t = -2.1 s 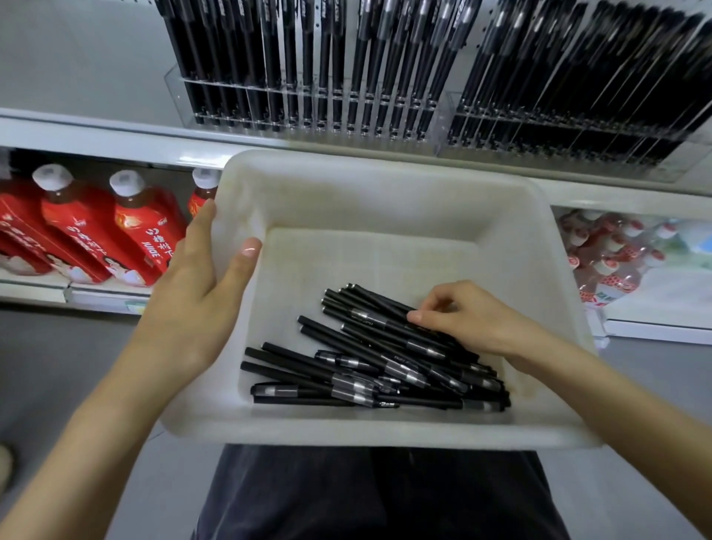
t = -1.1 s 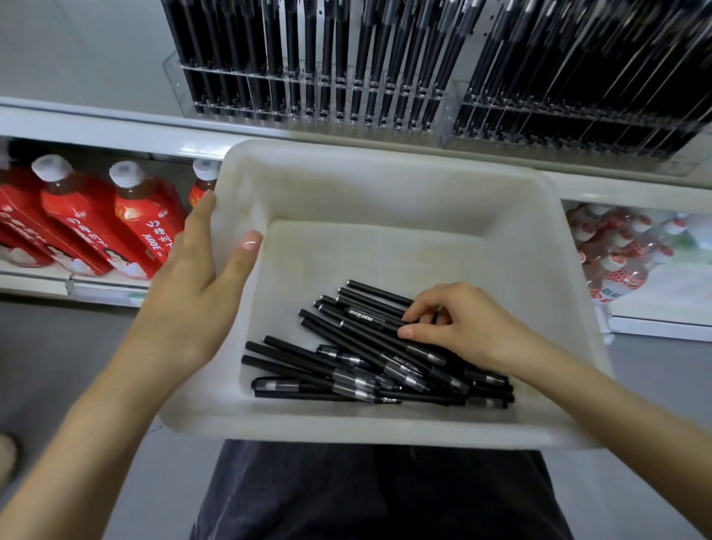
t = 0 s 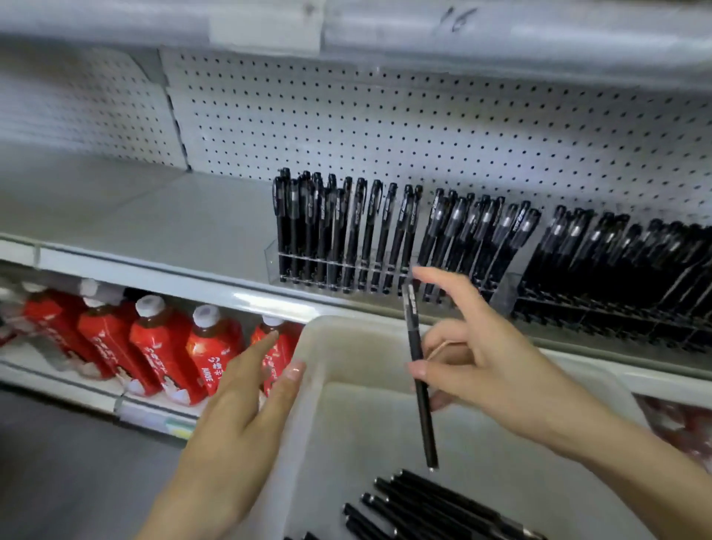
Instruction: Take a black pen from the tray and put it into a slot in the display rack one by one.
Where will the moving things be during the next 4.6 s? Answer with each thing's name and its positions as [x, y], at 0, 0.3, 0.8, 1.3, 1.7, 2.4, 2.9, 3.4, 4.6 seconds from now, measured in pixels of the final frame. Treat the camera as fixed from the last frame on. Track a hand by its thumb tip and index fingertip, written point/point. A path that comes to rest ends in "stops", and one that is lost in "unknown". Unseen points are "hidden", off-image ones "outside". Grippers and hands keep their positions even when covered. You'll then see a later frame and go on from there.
black pen: [421, 373] [385, 223] [373, 204] [364, 230] [364, 236] [394, 247] hidden hidden hidden
black pen: [472, 503] [472, 503] [472, 503] [472, 503] [472, 503] [472, 503] [468, 515] [474, 496] [402, 227]
left hand: [299, 359]/[285, 316] [262, 249]/[241, 222] [276, 246]/[255, 223] [281, 232]/[263, 212] [276, 235]/[256, 212] [334, 329]/[309, 278] [339, 424]/[300, 358] [338, 421]/[303, 356] [319, 265]/[319, 260]
right hand: [405, 367]/[399, 273] [377, 206]/[388, 133] [371, 189]/[402, 144] [357, 222]/[384, 175] [363, 233]/[378, 191] [396, 336]/[411, 288] [457, 517]/[471, 501] [463, 494]/[473, 500] [418, 207]/[460, 171]

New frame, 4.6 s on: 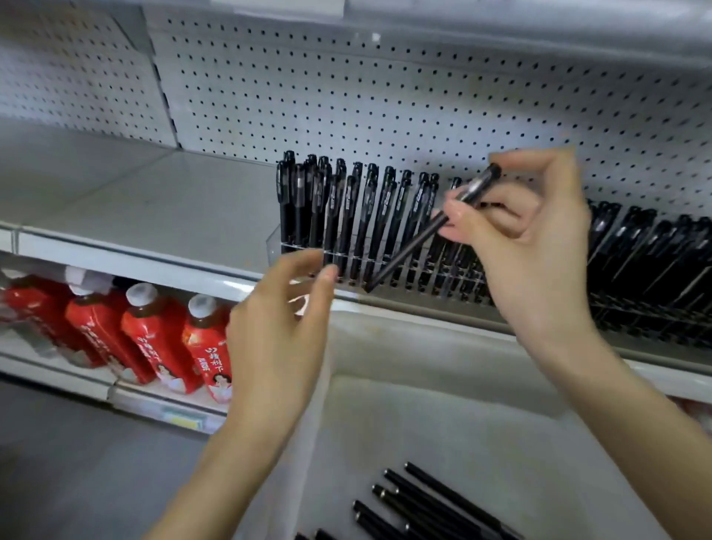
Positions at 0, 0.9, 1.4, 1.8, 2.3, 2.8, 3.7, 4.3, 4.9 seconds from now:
black pen: [432, 227] [402, 221] [401, 223] [403, 223] hidden hidden hidden hidden hidden
black pen: [462, 501] [462, 501] [462, 501] [462, 501] [462, 501] [449, 489] [479, 281] [437, 199] [411, 229]
left hand: [334, 264]/[332, 257] [292, 251]/[268, 229] [287, 252]/[270, 230] [293, 249]/[268, 213] outside/[295, 396] outside/[297, 427] [286, 272]/[256, 242] [302, 251]/[265, 222] [299, 253]/[264, 222]
right hand: [445, 203]/[497, 164] [398, 216]/[418, 170] [404, 216]/[417, 171] [395, 229]/[414, 168] outside/[465, 515] [474, 539]/outside [509, 283]/[497, 258] [440, 175]/[472, 139] [409, 213]/[423, 171]

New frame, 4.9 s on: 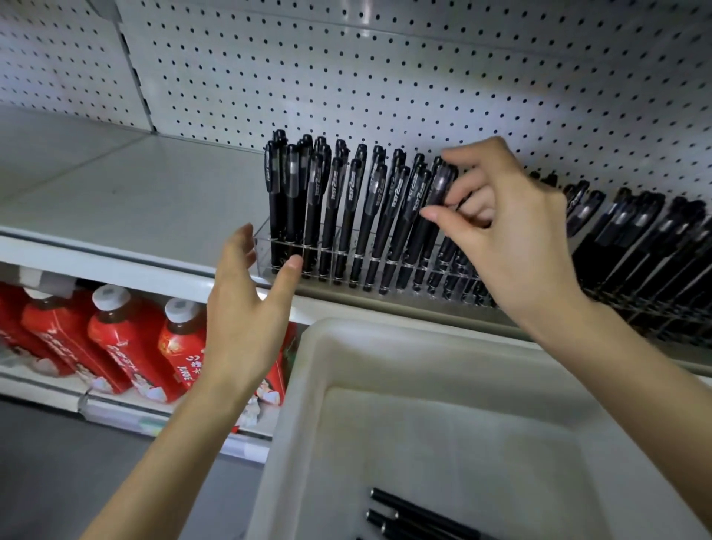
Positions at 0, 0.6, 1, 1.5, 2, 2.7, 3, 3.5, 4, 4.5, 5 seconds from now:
black pen: [432, 517] [432, 517] [432, 517] [441, 524] [430, 529] [495, 301] [515, 192] [450, 223] [443, 222] [438, 231] hidden
left hand: [293, 252]/[250, 214] [291, 266]/[250, 212] [362, 509]/[306, 382] [387, 530]/[309, 405] outside/[309, 408] [348, 298]/[312, 248] [417, 328]/[389, 279] [434, 327]/[405, 285] [434, 328]/[405, 281] [436, 330]/[407, 279] [430, 520]/[380, 375]
right hand: [425, 204]/[442, 154] [431, 220]/[457, 153] [518, 508]/[505, 492] outside outside [578, 325]/[562, 299] [564, 150]/[632, 94] [456, 192]/[480, 157] [451, 195]/[468, 156] [449, 201]/[458, 166] [503, 452]/[509, 452]

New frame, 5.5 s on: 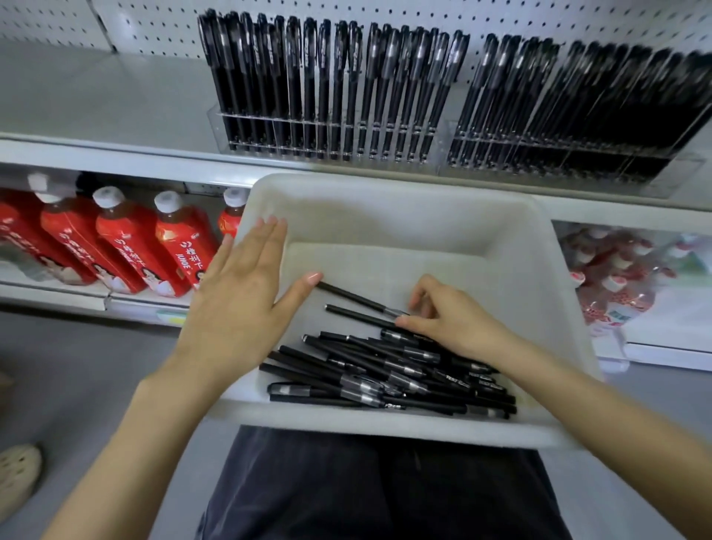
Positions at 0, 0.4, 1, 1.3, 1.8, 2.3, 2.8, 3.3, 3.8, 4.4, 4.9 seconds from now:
black pen: [369, 303] [364, 309] [392, 155] [394, 59] [379, 72] [375, 49] [371, 78] [368, 95] hidden hidden hidden
left hand: [316, 272]/[282, 213] [319, 273]/[283, 215] [331, 168]/[308, 115] [367, 137]/[352, 88] [362, 129]/[363, 129] [356, 138]/[344, 130] [361, 144]/[346, 133] [362, 145]/[348, 134] [331, 202]/[311, 155] [287, 319]/[260, 272] [309, 285]/[281, 244]
right hand: [392, 319]/[409, 306] [390, 315]/[404, 311] [413, 100]/[420, 65] outside [364, 21]/outside [368, 17]/outside [360, 37]/[370, 13] [358, 51]/[367, 28] [379, 176]/[388, 167] [403, 359]/[405, 331] [399, 353]/[408, 337]

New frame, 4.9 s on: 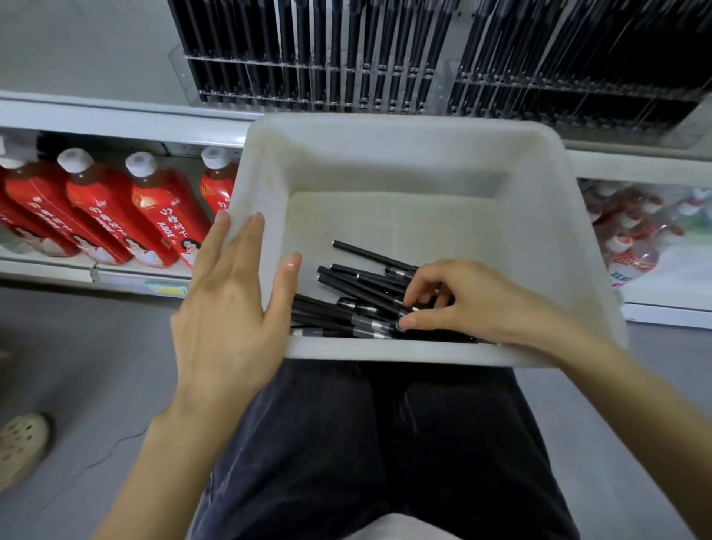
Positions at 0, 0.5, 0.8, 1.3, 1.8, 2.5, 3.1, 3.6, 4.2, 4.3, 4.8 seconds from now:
black pen: [373, 302] [371, 296] [374, 300] [408, 119] outside [356, 6] hidden hidden hidden hidden hidden
black pen: [385, 261] [385, 261] [385, 261] [385, 261] [385, 261] [385, 261] [385, 261] [387, 257] [401, 246] [399, 248] [431, 77]
left hand: [291, 254]/[259, 209] [291, 256]/[263, 214] [292, 260]/[263, 209] [352, 114]/[312, 68] [362, 115]/[342, 100] [361, 106]/[341, 98] [319, 271]/[293, 238] [326, 278]/[295, 234] [325, 271]/[295, 239] [326, 273]/[296, 240] [366, 146]/[325, 79]
right hand: [392, 324]/[402, 307] [387, 321]/[401, 305] [395, 307]/[408, 296] [429, 85]/[440, 32] outside outside [414, 270]/[422, 254] [404, 273]/[421, 267] [411, 263]/[419, 256] [413, 262]/[423, 262] [468, 40]/[468, 10]

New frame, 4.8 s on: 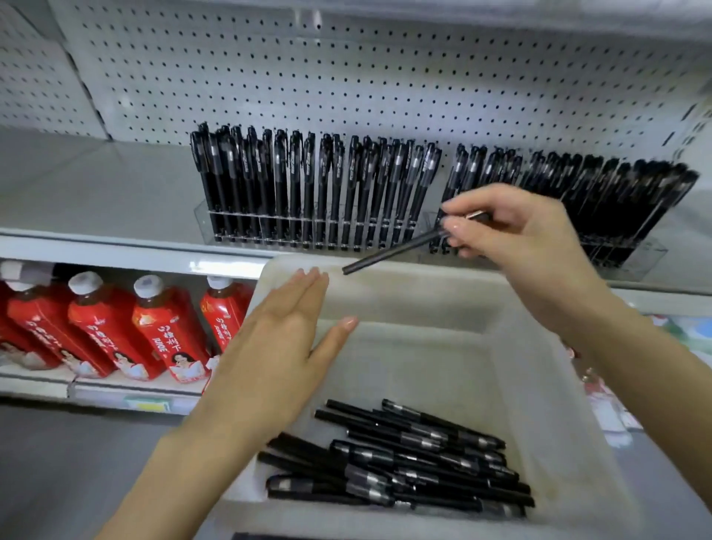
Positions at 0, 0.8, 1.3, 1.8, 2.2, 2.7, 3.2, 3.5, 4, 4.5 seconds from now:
black pen: [415, 243] [392, 172] [380, 186] [380, 190] [379, 199] hidden hidden hidden hidden hidden
black pen: hidden hidden hidden hidden hidden hidden [384, 436] [385, 435] [385, 430] [422, 338]
left hand: [365, 313]/[328, 246] [368, 264]/[347, 240] [368, 265]/[344, 238] [369, 264]/[344, 239] [369, 266]/[346, 243] [370, 316]/[347, 256] [378, 482]/[331, 513] [375, 462]/[328, 527] [372, 453]/[340, 524] [382, 358]/[367, 349]
right hand: [443, 226]/[441, 209] [393, 144]/[400, 119] [373, 163]/[379, 136] [373, 172]/[380, 137] [376, 176]/[377, 142] [400, 236]/[402, 202] [433, 429]/[436, 418] [420, 443]/[419, 425] [413, 421]/[422, 420] [440, 319]/[436, 303]

